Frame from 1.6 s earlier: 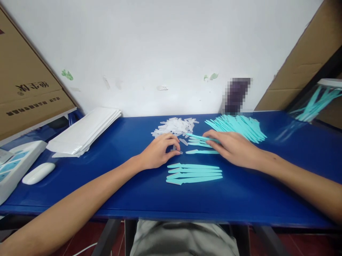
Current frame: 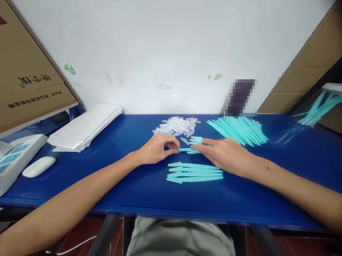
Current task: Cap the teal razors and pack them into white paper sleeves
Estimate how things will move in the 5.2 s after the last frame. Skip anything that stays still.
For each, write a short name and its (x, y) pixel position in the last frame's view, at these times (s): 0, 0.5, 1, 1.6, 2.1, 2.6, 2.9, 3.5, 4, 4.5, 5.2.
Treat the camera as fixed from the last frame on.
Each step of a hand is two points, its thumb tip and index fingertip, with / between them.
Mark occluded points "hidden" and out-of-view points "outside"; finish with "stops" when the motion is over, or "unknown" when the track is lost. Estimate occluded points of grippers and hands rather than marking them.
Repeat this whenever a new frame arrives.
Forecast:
pair of teal razors: (189, 149) (190, 146) (190, 146) (202, 139) (203, 141) hidden hidden hidden hidden hidden hidden
pair of teal razors: (194, 167) (194, 167) (194, 167) (194, 167) (194, 167) (194, 167) (192, 164) (202, 156) (205, 138) (203, 139) (200, 145)
clear plastic razor caps: hidden hidden hidden hidden hidden hidden hidden hidden (170, 138) (177, 154) (175, 148)
left hand: (179, 152)/(179, 150) (182, 147)/(184, 137) (188, 147)/(179, 152) (174, 137)/(170, 141) (176, 145)/(164, 153) (172, 145)/(176, 144) (165, 147)/(168, 149) (167, 143)/(173, 142) (169, 141)/(174, 136) (175, 158)/(178, 156) (172, 149)/(176, 150)
right hand: (205, 151)/(193, 148) (203, 149)/(191, 144) (201, 150)/(190, 143) (214, 143)/(204, 138) (210, 146)/(207, 144) (202, 172)/(195, 164) (203, 167)/(200, 167) (211, 159)/(216, 164) (212, 143)/(209, 143) (210, 144)/(208, 145) (211, 147)/(205, 146)

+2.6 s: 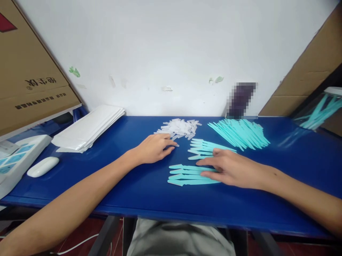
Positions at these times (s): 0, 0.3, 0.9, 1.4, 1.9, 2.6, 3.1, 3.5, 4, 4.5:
pair of teal razors: (193, 169) (193, 166) (203, 158) (206, 141) (204, 141) (201, 148) (197, 147) stops
clear plastic razor caps: hidden hidden hidden (171, 140) (179, 156) (177, 150) (176, 148) stops
left hand: (173, 148)/(177, 146) (166, 149)/(170, 151) (169, 145)/(174, 144) (170, 143)/(176, 138) (177, 160)/(179, 158) (174, 151)/(177, 152) (175, 148)/(178, 148) stops
right hand: (203, 175)/(196, 167) (204, 169)/(201, 170) (212, 162)/(218, 167) (213, 146)/(211, 146) (211, 146)/(209, 147) (212, 150)/(206, 148) (210, 150)/(203, 148) (207, 151)/(201, 151) stops

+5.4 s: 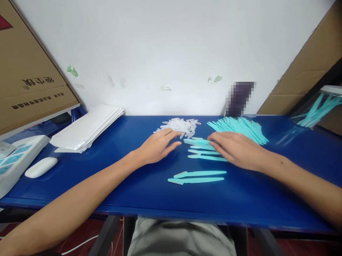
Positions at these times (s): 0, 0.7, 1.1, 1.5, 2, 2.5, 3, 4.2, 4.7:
pair of teal razors: (197, 177) (197, 177) (196, 175) (196, 171) (194, 173) (196, 172) (202, 177) (211, 175) (207, 148)
clear plastic razor caps: hidden hidden (173, 139) (173, 139) (173, 142) (172, 141) (173, 144) (174, 149) (172, 152)
left hand: (180, 144)/(182, 137) (169, 140)/(171, 137) (172, 144)/(174, 141) (172, 144)/(174, 141) (168, 141)/(174, 139) (170, 144)/(174, 142) (171, 143)/(175, 144) (175, 151)/(172, 151) (172, 153)/(176, 158)
right hand: (211, 144)/(211, 146) (207, 169)/(205, 164) (204, 176)/(199, 175) (206, 170)/(206, 174) (201, 173)/(195, 171) (202, 175)/(199, 171) (209, 178)/(211, 175) (222, 177)/(226, 177) (211, 155)/(214, 155)

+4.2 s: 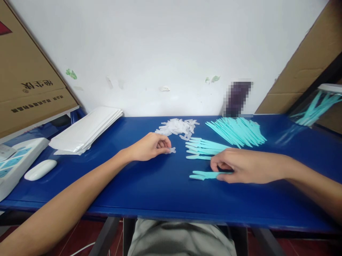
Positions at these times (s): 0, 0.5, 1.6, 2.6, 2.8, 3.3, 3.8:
pair of teal razors: (209, 175) (205, 148) (201, 152) (188, 161) (187, 162) (189, 158) (199, 147)
clear plastic razor caps: (172, 150) (170, 153) (175, 156) (176, 160) (175, 160) hidden hidden
left hand: (173, 151)/(170, 152) (170, 154)/(175, 159) (174, 159)/(174, 154) (175, 163)/(176, 160) (176, 163)/(177, 162) (180, 160)/(173, 160) (181, 152)/(183, 147)
right hand: (220, 177)/(224, 177) (209, 155)/(212, 154) (206, 154)/(201, 152) (203, 166)/(191, 163) (200, 168)/(190, 164) (202, 164)/(192, 160) (207, 153)/(202, 151)

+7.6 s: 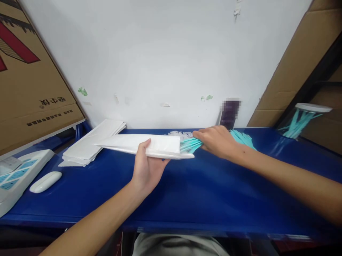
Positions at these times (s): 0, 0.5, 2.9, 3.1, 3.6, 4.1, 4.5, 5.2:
bunch of capped teal razors: (192, 144) (191, 156) hidden hidden hidden hidden hidden hidden
white paper sleeve: (147, 146) (146, 162) (291, 146) stops
bunch of uncapped teal razors: hidden hidden hidden hidden hidden (231, 137) (204, 154) (187, 175)
left hand: (153, 139)/(163, 133) (145, 151)/(158, 145) (152, 128)/(150, 134) (146, 134)/(141, 142) (149, 136)/(146, 143) (150, 138)/(148, 144) (150, 135)/(148, 142) (169, 154)/(163, 162)
right hand: (201, 142)/(199, 142) (187, 142)/(199, 149) (270, 117)/(281, 122) (237, 119)/(243, 124) (221, 143)/(234, 140) (224, 138)/(231, 141) (203, 157)/(210, 160) (188, 180)/(191, 170)

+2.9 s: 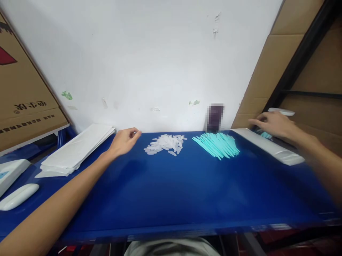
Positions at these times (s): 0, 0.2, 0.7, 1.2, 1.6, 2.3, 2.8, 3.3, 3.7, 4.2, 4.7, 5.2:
bunch of uncapped teal razors: hidden hidden hidden (217, 139) (192, 157) (176, 178) (175, 178) (175, 179) stops
left hand: (142, 133)/(140, 138) (136, 139)/(131, 147) (139, 141)/(136, 148) (140, 142)/(138, 149) (140, 140)/(138, 147) (159, 159)/(153, 166) (162, 167)/(169, 165) (163, 170)/(160, 170) (169, 180)/(174, 161) (169, 180)/(175, 164) (168, 181)/(174, 163) (167, 173)/(175, 164)
right hand: (249, 121)/(257, 125) (221, 122)/(227, 127) (208, 145)/(220, 142) (211, 140)/(218, 143) (191, 159)/(198, 162) (177, 183)/(181, 173) (179, 182)/(168, 169) (180, 180)/(170, 171) (179, 176)/(170, 169) (179, 178)/(174, 175) (180, 173)/(181, 176) (180, 183)/(180, 184)

